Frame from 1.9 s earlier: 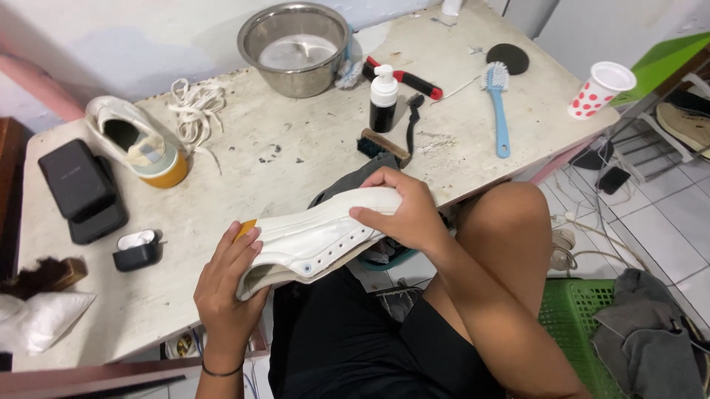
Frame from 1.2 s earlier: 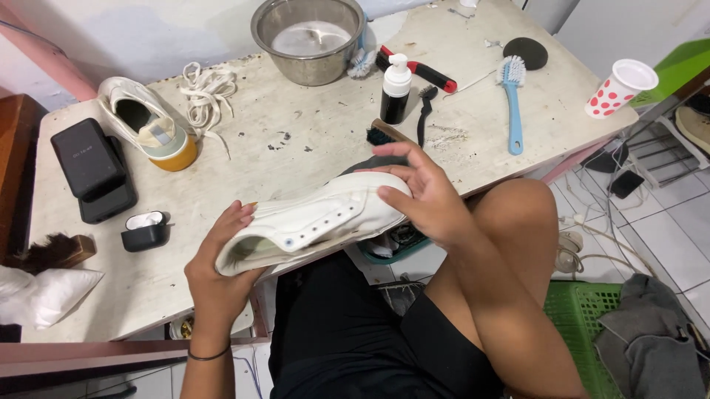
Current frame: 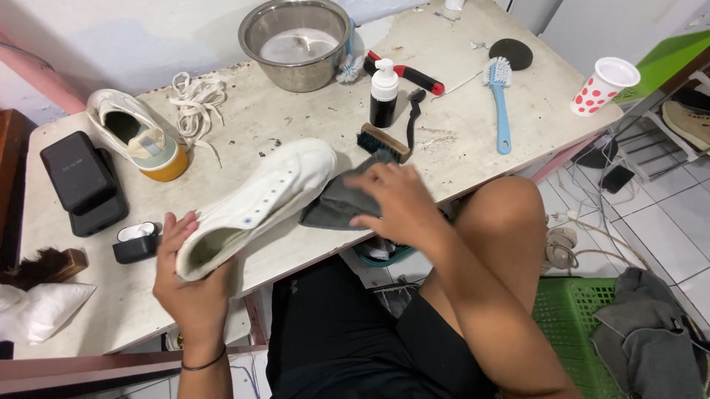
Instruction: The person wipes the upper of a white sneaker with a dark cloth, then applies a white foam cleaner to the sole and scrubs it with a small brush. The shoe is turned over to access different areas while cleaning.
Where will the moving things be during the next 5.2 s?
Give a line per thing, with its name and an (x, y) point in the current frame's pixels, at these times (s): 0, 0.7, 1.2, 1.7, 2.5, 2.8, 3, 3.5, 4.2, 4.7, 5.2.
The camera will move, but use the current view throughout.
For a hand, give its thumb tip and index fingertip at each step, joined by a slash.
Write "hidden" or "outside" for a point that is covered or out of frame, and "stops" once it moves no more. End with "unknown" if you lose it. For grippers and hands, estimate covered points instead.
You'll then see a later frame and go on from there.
white sneaker with orange heel: (260, 208) (289, 219) (300, 220) (301, 223) (305, 222) (305, 215) (294, 211) (284, 219) (288, 216) (251, 199) (204, 175)
dark gray cloth: (346, 199) (366, 188) (384, 177) (377, 178) (366, 173) (370, 186) (392, 164) (326, 180) (343, 190) (390, 187) (390, 187)
left hand: (231, 244)/(197, 227) (248, 253)/(231, 235) (274, 265)/(252, 249) (272, 267)/(266, 256) (294, 275)/(273, 255) (293, 269)/(270, 253) (282, 261)/(243, 228) (273, 243)/(236, 222) (286, 260)/(236, 218) (207, 233)/(195, 221) (183, 241)/(226, 222)
right hand: (349, 224)/(345, 182) (336, 192)/(332, 171) (374, 165)/(384, 142) (352, 172)/(351, 169) (349, 168)/(348, 164) (352, 176)/(352, 170) (421, 130)/(421, 129) (326, 178)/(333, 144) (356, 208)/(339, 171) (344, 217)/(355, 152) (336, 223)/(327, 192)

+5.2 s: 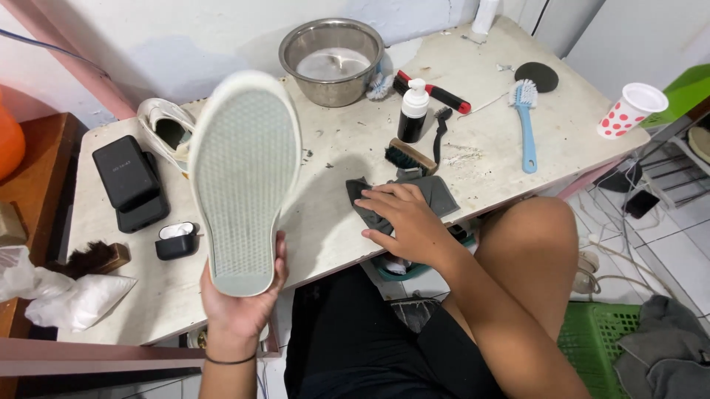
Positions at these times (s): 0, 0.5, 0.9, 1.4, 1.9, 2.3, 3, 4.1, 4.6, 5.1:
white sneaker with orange heel: (244, 181) (258, 163) (311, 170) (333, 209) (339, 204) (293, 188) (523, 28) (462, 53) stops
white sneaker with orange heel: (166, 131) (166, 131) (166, 131) (166, 131) (166, 131) (166, 131) (166, 131) (181, 124) (201, 111) (347, 131)
left hand: (221, 242)/(261, 226) (247, 219)/(284, 202) (303, 331)/(239, 239) (335, 255)/(303, 208) (331, 240)/(305, 207) (332, 290)/(291, 215) (327, 243)/(304, 205) (229, 151)/(189, 132) (224, 132)/(177, 131) (336, 124)/(307, 78)
right hand: (364, 233)/(356, 202) (359, 229)/(352, 202) (426, 226)/(400, 147) (376, 251)/(372, 167) (368, 261)/(385, 165) (389, 337)/(389, 196) (516, 65)/(546, 45) (416, 127)/(412, 126) (374, 168)/(360, 148) (357, 204)/(369, 123)

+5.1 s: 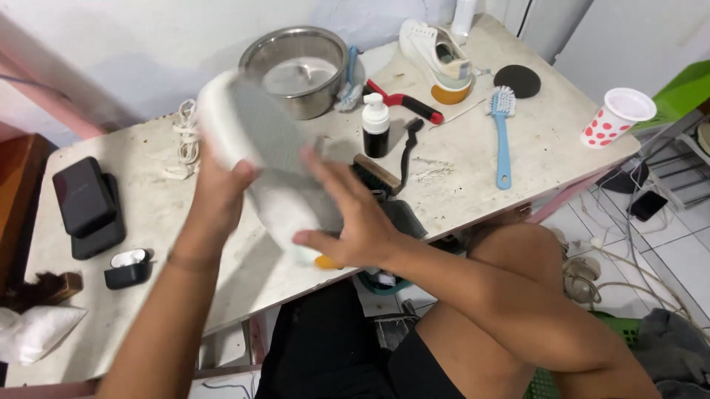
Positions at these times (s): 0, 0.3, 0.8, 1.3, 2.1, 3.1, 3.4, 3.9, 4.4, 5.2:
white sneaker with orange heel: (272, 166) (208, 186) (217, 182) (274, 209) (274, 215) (256, 218) (241, 211) (232, 192) (224, 177) (222, 180)
black foam bottle with white pump: (375, 127) (375, 127) (362, 124) (321, 175) (313, 206) (317, 196) (321, 187) (308, 222) (302, 241) (307, 212)
left hand: (260, 160)/(240, 106) (143, 166)/(217, 99) (159, 156)/(217, 124) (231, 169)/(273, 145) (258, 169)/(283, 134) (249, 176)/(274, 131) (214, 176)/(250, 128) (196, 171)/(218, 125) (179, 163)/(204, 121) (175, 165)/(207, 139)
right hand: (293, 241)/(305, 153) (347, 151)/(363, 122) (354, 138)/(369, 99) (314, 188)/(301, 130) (314, 215)/(282, 185) (306, 212)/(291, 163) (308, 205)/(296, 154) (298, 232)/(281, 199) (302, 255)/(270, 225) (299, 230)/(279, 191)

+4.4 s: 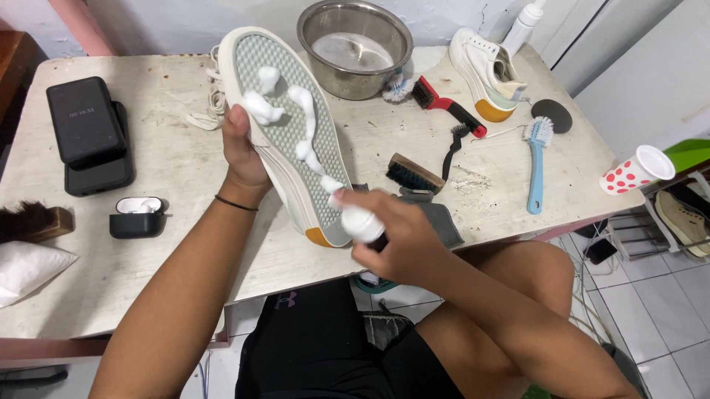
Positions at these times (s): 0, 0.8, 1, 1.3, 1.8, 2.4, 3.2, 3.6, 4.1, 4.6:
white sneaker with orange heel: (288, 139) (289, 142) (279, 138) (275, 136) (277, 138) (269, 135) (234, 117) (229, 118) (257, 159) (251, 158)
black foam bottle with white pump: (364, 225) (372, 196) (366, 203) (362, 222) (392, 191) (463, 131) (506, 121) (515, 129) stops
small black brush: (453, 150) (453, 150) (453, 150) (453, 150) (453, 150) (453, 150) (453, 150) (453, 150) (464, 129) (368, 47)
left hand: (236, 110)/(272, 71) (232, 112)/(274, 92) (220, 94)/(275, 98) (216, 95)/(286, 78) (219, 94)/(272, 101) (213, 100)/(255, 71) (172, 78)/(245, 58) (166, 77)/(227, 54) (225, 88)/(291, 92) (222, 87)/(287, 97)
right hand: (359, 239)/(341, 202) (360, 213)/(357, 168) (355, 216)/(342, 166) (360, 237)/(337, 201) (379, 209)/(388, 155) (485, 111)/(477, 90) (534, 101)/(535, 94) (555, 104)/(585, 85) (455, 146)/(464, 149) (372, 48)/(383, 49)

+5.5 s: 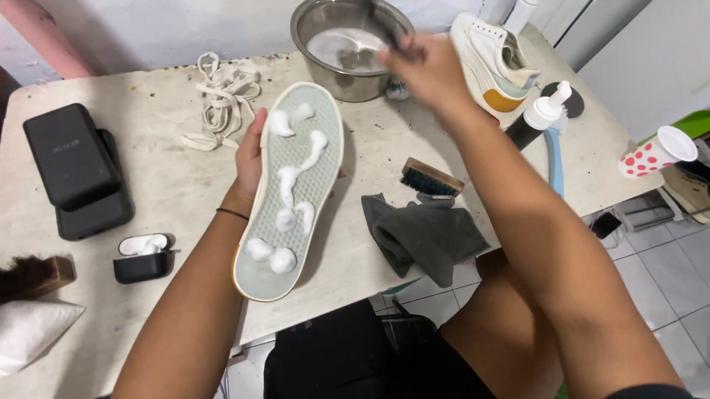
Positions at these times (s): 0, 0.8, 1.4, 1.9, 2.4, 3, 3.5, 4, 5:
white sneaker with orange heel: (290, 191) (305, 212) (286, 216) (296, 228) (299, 232) (297, 230) (284, 224) stops
small black brush: (388, 39) (421, 142) (396, 191) (372, 184) (373, 162) (346, 191) (353, 178) (368, 182) (372, 180)
left hand: (268, 116)/(324, 124) (306, 138)/(340, 152) (276, 139)/(317, 148) (307, 149)/(338, 174) (305, 153)/(337, 177) (310, 148)/(344, 177) (280, 150)/(314, 166) (282, 143)/(318, 155) (280, 145)/(320, 155)
right hand: (377, 54)/(390, 66) (434, 149)/(429, 136) (405, 207)/(407, 189) (387, 197)/(387, 187) (382, 177)/(389, 177) (361, 205)/(363, 202) (369, 190)/(373, 192) (379, 193)/(390, 198) (386, 187)/(392, 186)

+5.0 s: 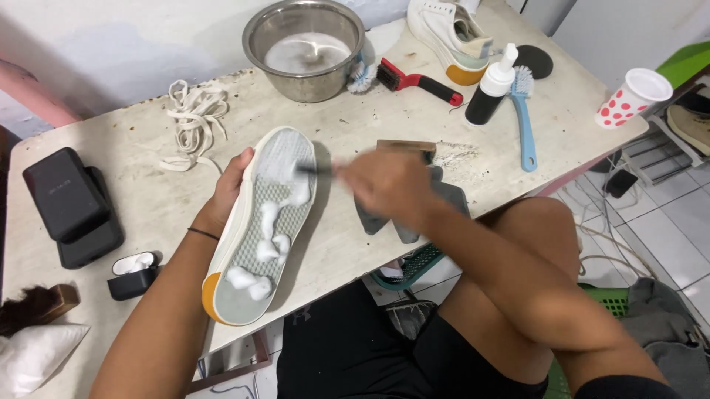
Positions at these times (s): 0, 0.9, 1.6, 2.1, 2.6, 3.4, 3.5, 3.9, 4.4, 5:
small black brush: (324, 171) (312, 201) (307, 171) (314, 160) (304, 196) (309, 169) (320, 142) (298, 192) (299, 180) (320, 154)
left hand: (247, 154)/(289, 157) (244, 150)/(287, 154) (262, 154)/(296, 165) (260, 155)/(294, 173) (265, 154)/(298, 169) (267, 148)/(301, 172) (262, 152)/(296, 171) (272, 153)/(305, 181) (273, 148)/(311, 174) (267, 155)/(296, 172)
right hand: (340, 176)/(348, 174) (332, 205)/(341, 207) (320, 180)/(334, 177) (324, 168)/(333, 162) (324, 189)/(337, 191) (324, 176)/(331, 173) (333, 155)/(338, 148) (314, 196)/(323, 195) (316, 185)/(321, 184) (332, 165)/(342, 164)

